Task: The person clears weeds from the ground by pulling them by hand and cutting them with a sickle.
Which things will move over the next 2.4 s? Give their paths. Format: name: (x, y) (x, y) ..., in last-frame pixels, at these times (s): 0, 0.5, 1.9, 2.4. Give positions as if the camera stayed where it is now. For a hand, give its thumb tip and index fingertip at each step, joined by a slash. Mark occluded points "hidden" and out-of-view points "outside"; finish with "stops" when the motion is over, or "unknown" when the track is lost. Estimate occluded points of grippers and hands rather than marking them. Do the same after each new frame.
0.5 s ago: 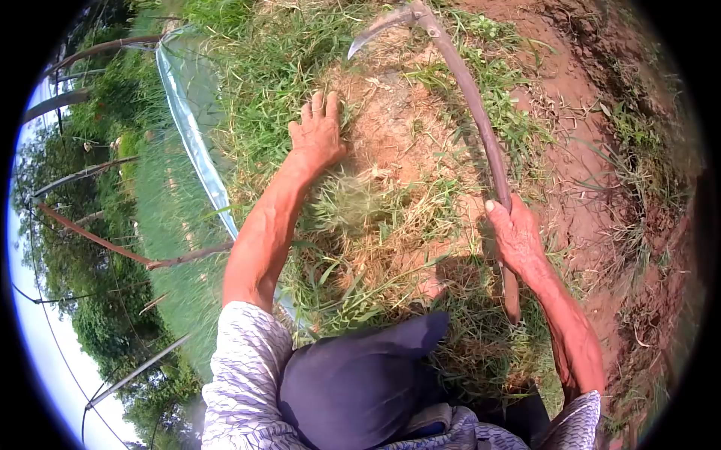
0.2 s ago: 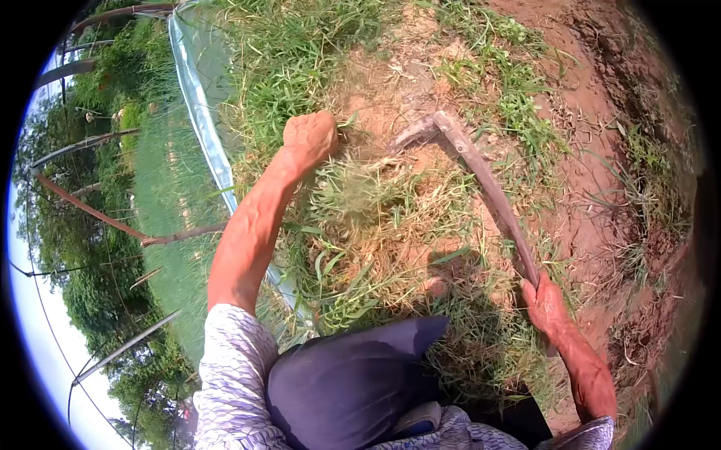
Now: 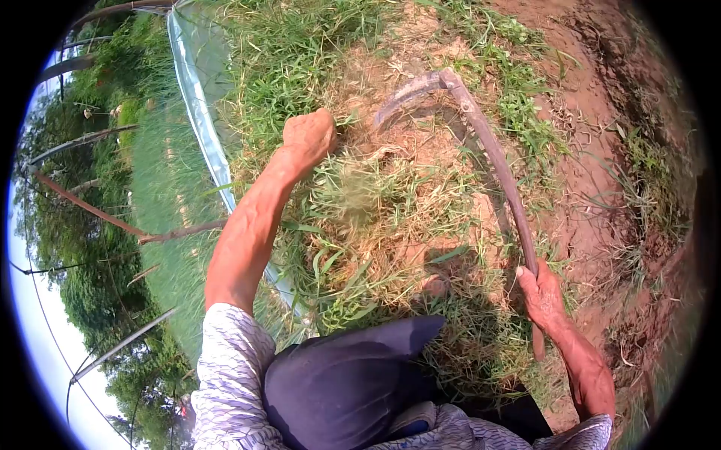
sickle with long wooden handle: (497, 161) (490, 157) (446, 163) (463, 181)
bunch of green weeds: (310, 108) (298, 143) (313, 146) (303, 229)
left hand: (326, 127)/(320, 130) (313, 160)/(308, 159) (334, 177)/(327, 168) (356, 254)/(326, 245)
right hand: (520, 265)/(523, 262) (514, 261)/(522, 259) (490, 245)/(505, 244) (510, 264)/(522, 257)

